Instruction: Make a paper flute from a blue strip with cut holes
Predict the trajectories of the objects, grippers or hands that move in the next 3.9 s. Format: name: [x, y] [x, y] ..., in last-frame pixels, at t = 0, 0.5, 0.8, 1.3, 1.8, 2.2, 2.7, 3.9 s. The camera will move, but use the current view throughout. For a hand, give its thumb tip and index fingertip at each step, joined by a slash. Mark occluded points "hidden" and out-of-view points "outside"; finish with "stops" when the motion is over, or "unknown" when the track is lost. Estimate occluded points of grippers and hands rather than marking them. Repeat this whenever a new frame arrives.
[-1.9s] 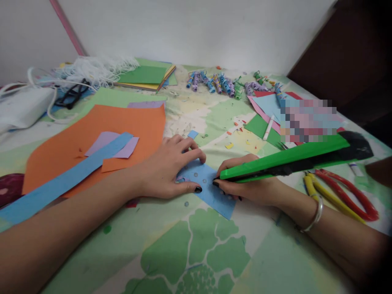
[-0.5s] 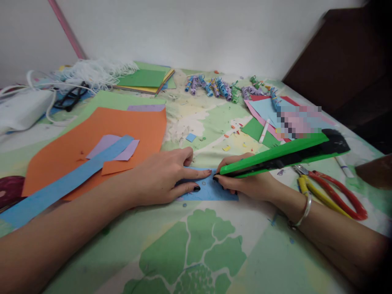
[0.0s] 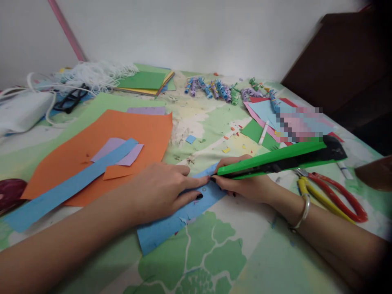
wide blue paper strip with holes: [189, 211] [188, 212] [189, 211] [193, 224] [192, 223] [194, 223] [194, 223] [201, 212]
left hand: [200, 194]/[208, 184] [200, 194]/[206, 184] [200, 194]/[206, 185] [202, 204]/[208, 186] [202, 203]/[208, 186] [203, 203]/[206, 187] [205, 201]/[209, 183] [203, 250]/[212, 187]
right hand: [215, 178]/[218, 183] [216, 178]/[217, 182] [215, 179]/[218, 183] [216, 181]/[217, 183] [215, 180]/[217, 184] [216, 179]/[219, 184] [215, 180]/[219, 185] [217, 166]/[214, 165]

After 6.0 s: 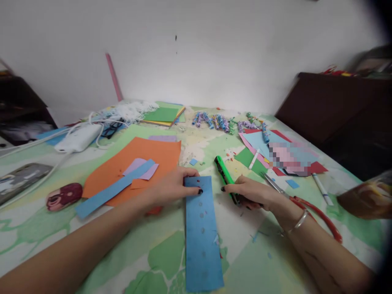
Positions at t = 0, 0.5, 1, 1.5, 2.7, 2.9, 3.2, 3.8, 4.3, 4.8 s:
wide blue paper strip with holes: [202, 225] [216, 207] [217, 219] [221, 225] [221, 230] [222, 230] [215, 242] [220, 227] stops
green and black utility knife: [227, 178] [212, 163] stops
left hand: [201, 191]/[200, 188] [212, 178]/[208, 163] [211, 185]/[204, 167] [201, 167]/[208, 163] [217, 195]/[209, 173] [217, 192]/[206, 173] [217, 188]/[207, 177] [198, 179]/[198, 177] [217, 193]/[222, 188] [216, 192]/[219, 182]
right hand: [223, 187]/[243, 205] [221, 185]/[220, 194] [221, 192]/[227, 205] [222, 192]/[225, 204] [221, 197]/[214, 201] [220, 195]/[213, 199] [218, 205]/[213, 211] [223, 193]/[216, 194] [219, 194]/[215, 199] [221, 193]/[218, 200]

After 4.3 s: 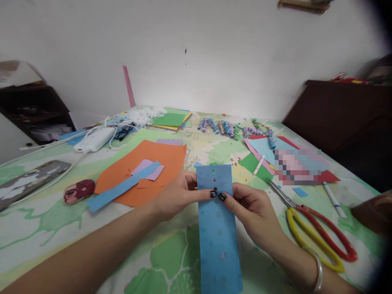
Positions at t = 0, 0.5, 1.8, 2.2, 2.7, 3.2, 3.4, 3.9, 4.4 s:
wide blue paper strip with holes: [218, 226] [221, 227] [217, 222] [229, 187] [213, 167] [202, 163] [191, 161] [186, 168] [183, 163]
left hand: [218, 194]/[224, 190] [218, 193]/[221, 185] [216, 185]/[216, 183] [205, 171]/[218, 203] [212, 191]/[216, 189] [212, 180]/[212, 180] [204, 178]/[207, 171] [197, 181]/[207, 165] [199, 189]/[204, 174]
right hand: [221, 196]/[217, 200] [222, 194]/[220, 202] [221, 195]/[223, 207] [251, 191]/[235, 187] [282, 197]/[279, 190] [301, 220]/[304, 211] [301, 218]/[306, 210] unknown

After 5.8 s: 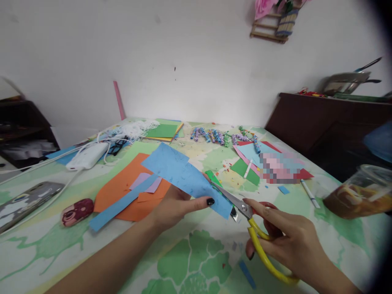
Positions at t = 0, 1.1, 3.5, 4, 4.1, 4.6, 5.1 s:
wide blue paper strip with holes: [186, 177] [178, 180] [203, 230] [202, 221] [201, 220] [201, 222] [204, 217]
green and black utility knife: [216, 181] [216, 181] [230, 181] [231, 178] [232, 180] [230, 180] [229, 179]
scissors with red and yellow handles: [255, 229] [256, 231] [284, 207] stops
left hand: [213, 198]/[211, 186] [212, 197]/[210, 176] unknown
right hand: [246, 234]/[246, 203] [246, 239]/[247, 208] [211, 191]/[210, 185] [210, 195]/[206, 190] [208, 197]/[206, 191] [207, 201]/[205, 199] [206, 193]/[203, 190]

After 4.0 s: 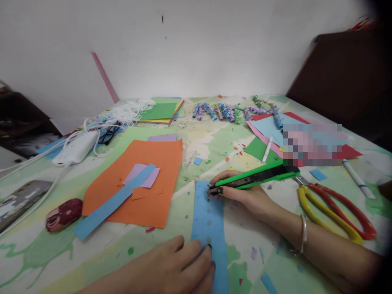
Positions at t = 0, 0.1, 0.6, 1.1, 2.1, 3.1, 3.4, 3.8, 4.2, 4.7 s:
wide blue paper strip with holes: [209, 229] [208, 227] [208, 227] [212, 220] [212, 209] [214, 209] [210, 206] [213, 213] [217, 211] [219, 214]
green and black utility knife: [256, 177] [257, 180] [253, 179] [250, 178] [228, 164] [234, 172] [231, 164] [231, 163] [227, 162] [230, 166]
left hand: [205, 275]/[211, 269] [207, 272]/[211, 267] [221, 281]/[231, 276] [221, 262]/[230, 250] [208, 230]/[217, 220] [210, 235]/[217, 218] [210, 223]/[212, 212] [195, 179]/[195, 168] [194, 180]/[196, 172] [196, 181]/[201, 180]
right hand: [219, 192]/[214, 185] [216, 194]/[213, 186] [215, 199]/[212, 195] [214, 188]/[209, 184] [211, 191]/[206, 193] [213, 192]/[209, 193] [212, 188]/[209, 188] [212, 188]/[209, 189] [210, 193]/[207, 194] [212, 196]/[208, 197]

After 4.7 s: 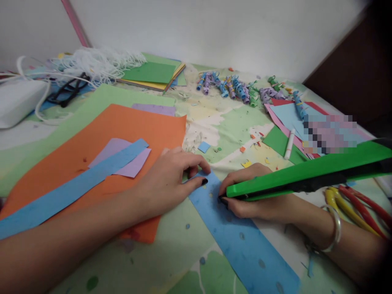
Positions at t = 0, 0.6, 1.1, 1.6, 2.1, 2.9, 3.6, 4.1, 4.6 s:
wide blue paper strip with holes: [240, 234] [239, 235] [236, 212] [232, 209] [232, 208] [221, 205] [211, 207] [210, 210] [209, 210]
green and black utility knife: [309, 173] [314, 179] [325, 190] [318, 184] [320, 180] [311, 178] [315, 204] [308, 188] [308, 191]
left hand: [203, 177]/[209, 175] [201, 177]/[210, 178] [193, 179]/[206, 169] [202, 176]/[212, 170] [199, 178]/[212, 177] [204, 182]/[216, 187] [199, 187]/[213, 194] [197, 192]/[208, 182] [196, 192]/[211, 188]
right hand: [227, 201]/[219, 202] [227, 201]/[220, 202] [226, 196]/[222, 199] [227, 192]/[231, 199] [225, 192]/[230, 200] [222, 191]/[227, 198] [220, 199]/[221, 206] [217, 202]/[227, 211] [216, 201]/[225, 211]

